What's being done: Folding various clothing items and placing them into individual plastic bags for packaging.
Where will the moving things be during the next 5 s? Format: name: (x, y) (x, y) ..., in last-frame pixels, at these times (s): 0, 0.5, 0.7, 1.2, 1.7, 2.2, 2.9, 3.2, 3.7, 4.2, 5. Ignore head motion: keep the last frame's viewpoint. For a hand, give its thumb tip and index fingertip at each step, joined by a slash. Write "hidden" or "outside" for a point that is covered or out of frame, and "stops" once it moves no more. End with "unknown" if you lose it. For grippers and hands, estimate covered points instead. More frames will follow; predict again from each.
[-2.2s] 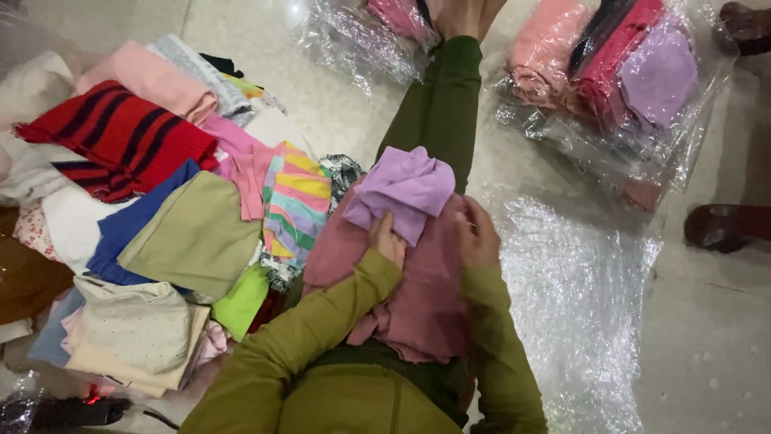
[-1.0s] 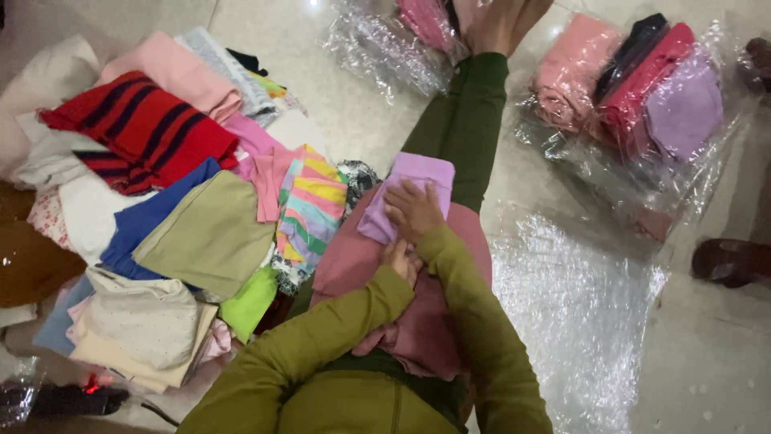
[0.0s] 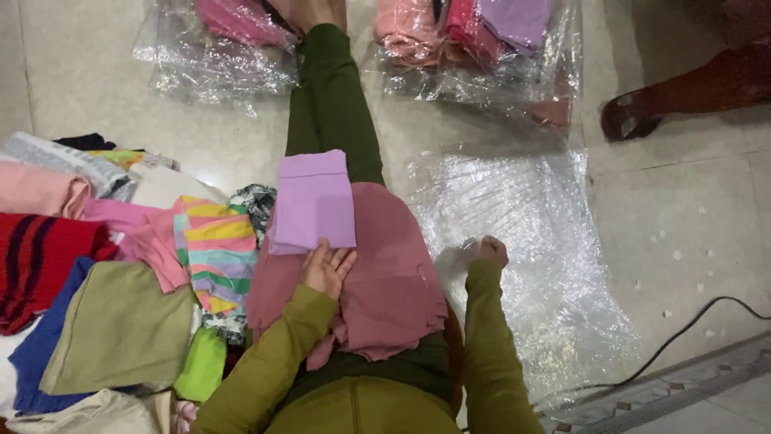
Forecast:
lilac garment: (313, 203) (276, 203) (276, 203) (310, 192) (388, 253) (374, 264) (344, 241) (366, 199) (344, 167) (306, 155) (292, 184)
clear plastic bag: (512, 247) (394, 243) (346, 232) (181, 134) (224, 151) (250, 161) (258, 178) (361, 145) (362, 206) (342, 220) (330, 258)
left hand: (325, 235)/(325, 246) (367, 218)/(372, 207) (368, 200)/(381, 197) (138, 162)/(109, 129) (179, 170)/(153, 128) (231, 167)/(233, 158) (338, 205)/(340, 216) (374, 259)/(389, 218) (434, 289)/(423, 285) (320, 291)/(332, 273) (269, 258)/(272, 237)
right hand: (483, 236)/(486, 236) (461, 251)/(458, 252) (402, 235)/(399, 230) (308, 243)/(296, 204) (438, 237)/(433, 226) (385, 256)/(376, 210) (358, 230)/(363, 209) (389, 208)/(385, 183) (376, 164)/(365, 163) (411, 282)/(396, 272) (434, 222)/(421, 196)

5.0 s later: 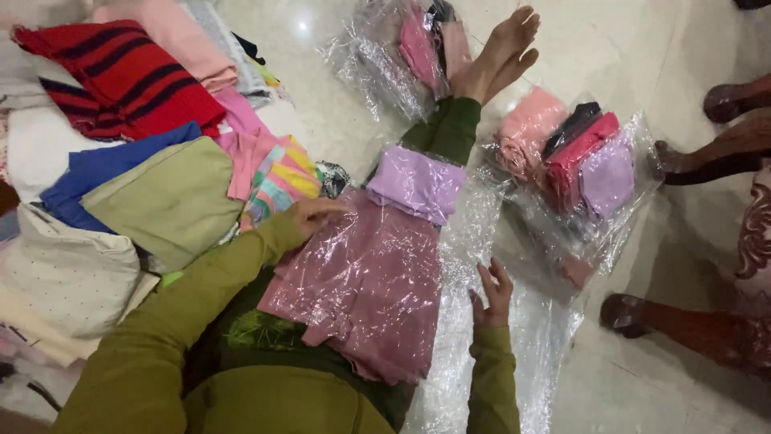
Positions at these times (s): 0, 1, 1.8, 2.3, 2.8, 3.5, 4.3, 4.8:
lilac garment: (417, 184) (411, 219) (427, 227) (406, 213) (395, 223) (390, 228) (438, 55) (448, 56)
clear plastic bag: (379, 259) (400, 246) (417, 249) (394, 233) (385, 244) (383, 249) (445, 34) (435, 47)
left hand: (332, 224)/(349, 210) (335, 225)/(327, 234) (405, 260)/(447, 231) (436, 207)/(441, 196) (417, 178)/(387, 159) (411, 200)/(392, 194) (425, 96)/(450, 75) (410, 213)/(410, 205)
right hand: (470, 289)/(481, 262) (470, 315)/(454, 334) (484, 324)/(479, 335) (431, 208)/(442, 195) (442, 217)/(453, 208) (444, 226)/(448, 222) (401, 231)/(411, 213) (404, 223)/(404, 213)

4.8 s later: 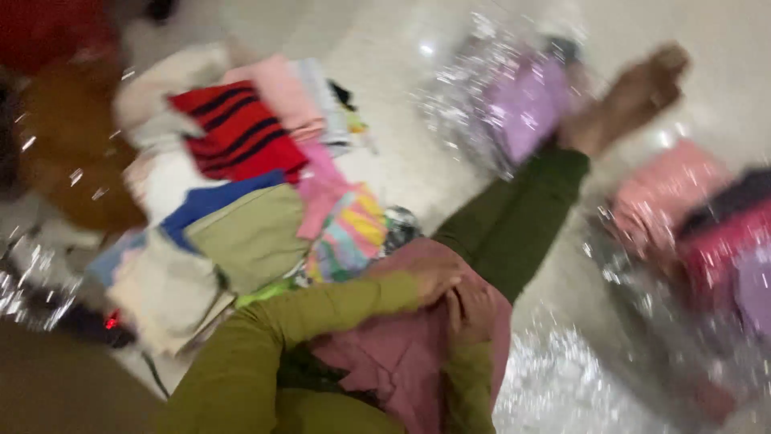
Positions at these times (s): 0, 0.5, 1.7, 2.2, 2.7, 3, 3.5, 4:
red knit garment with navy stripes: (237, 133) (247, 136) (486, 301) (449, 308) (461, 310) (460, 315) (459, 312) (509, 374)
clear plastic bag: hidden hidden hidden hidden hidden hidden outside (550, 393)
left hand: (455, 286)/(459, 275) (295, 147)/(264, 123) (443, 348)/(440, 344) (427, 346)/(430, 346) (482, 369)/(507, 333) (475, 362)/(497, 328) (471, 359)/(493, 326) (529, 349)/(563, 336)
right hand: (448, 296)/(450, 284) (440, 324)/(438, 309) (565, 337)/(546, 321) (463, 411)/(453, 346) (446, 365)/(465, 338) (556, 412)/(569, 431) outside (608, 433)/(606, 420)

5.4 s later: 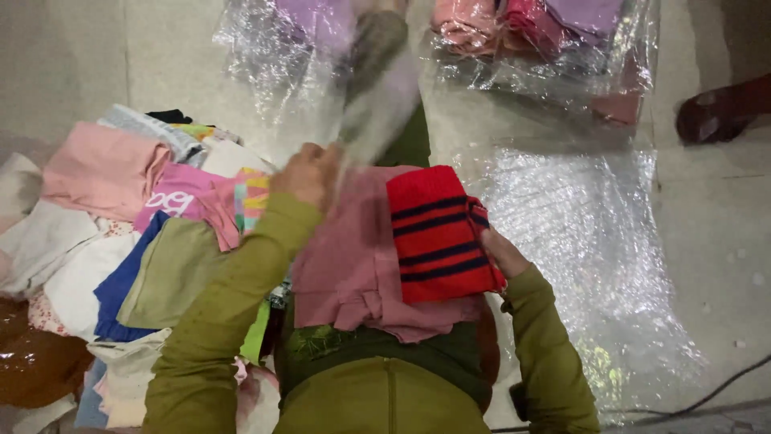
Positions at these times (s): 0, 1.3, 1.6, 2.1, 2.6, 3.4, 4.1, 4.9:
red knit garment with navy stripes: (441, 234) (415, 263) (434, 217) (409, 159) (386, 123) (391, 123) (387, 146) (385, 185)
clear plastic bag: (337, 102) (356, 156) (392, 158) (399, 195) (387, 201) (399, 209) (381, 230) (383, 206)
left hand: (333, 170)/(336, 151) (403, 235)/(424, 211) (408, 237)/(430, 217) (439, 279)/(443, 277) (376, 245)/(393, 215) (345, 198)/(344, 192) (315, 211)/(320, 193) (312, 214)/(315, 224)
right hand: (471, 233)/(463, 216) (427, 263)/(445, 234) (444, 247)/(446, 230) (426, 181)/(417, 195) (430, 273)/(430, 253) (486, 179)/(486, 169) (478, 218)/(483, 197) (477, 218)/(470, 245)

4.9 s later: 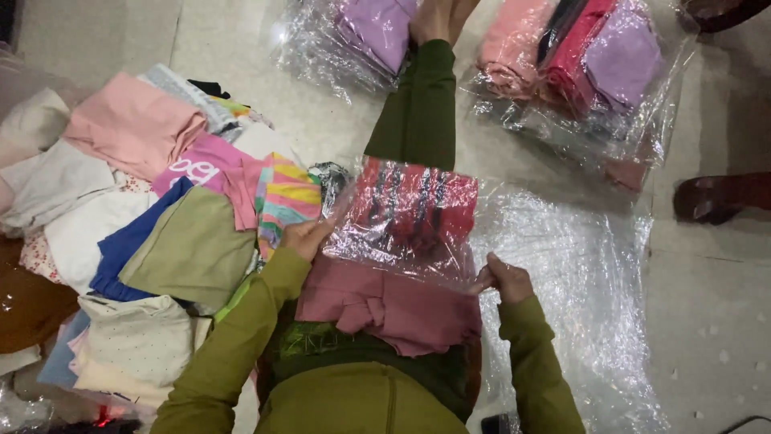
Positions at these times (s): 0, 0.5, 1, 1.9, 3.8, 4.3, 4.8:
red knit garment with navy stripes: (412, 205) (418, 205) (410, 210) (403, 211) (383, 23) stops
clear plastic bag: (406, 225) (410, 231) (398, 230) (402, 234) (359, 33) stops
khaki green shorts: (193, 247) (193, 247) (193, 247) (193, 247) (193, 247) (203, 261) (383, 241)
left hand: (333, 219)/(331, 229) (440, 202)/(444, 173) (424, 205)/(427, 189) (389, 171)/(361, 176) (335, 224)/(345, 213) (217, 237)/(199, 235) (382, 281)/(375, 276)
right hand: (493, 254)/(481, 278) (487, 260)/(479, 276) (415, 183)/(425, 169) (460, 180)/(444, 167) (412, 235)/(402, 232) (414, 232)/(404, 228) (444, 231)/(436, 220)

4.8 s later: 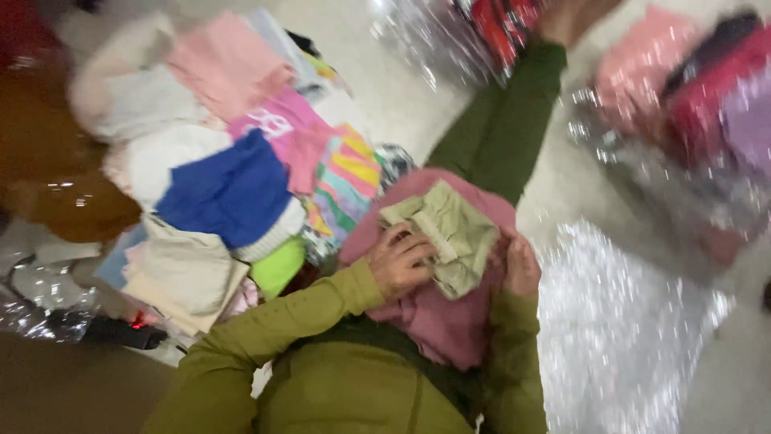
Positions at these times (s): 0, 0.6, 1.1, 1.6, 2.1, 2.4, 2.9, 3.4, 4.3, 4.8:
khaki green shorts: (446, 236) (451, 223) (501, 275) (546, 186) (546, 230) (585, 178) (521, 188) (485, 223) (486, 238) (484, 247)
left hand: (435, 277)/(428, 270) (434, 266)/(437, 256) (492, 264)/(511, 250) (496, 149)/(501, 108) (516, 189)/(530, 175) (551, 129)/(604, 127) (549, 136)/(591, 138) (415, 210)/(429, 196) (428, 256)/(435, 246) (477, 294)/(485, 255)
right hand: (512, 245)/(506, 231) (493, 224)/(497, 210) (565, 292)/(559, 218) (642, 210)/(640, 206) (605, 203)/(609, 196) (634, 202)/(643, 201) (553, 211)/(534, 190) (530, 301)/(538, 279) (568, 280)/(560, 287) (542, 298)/(537, 304)

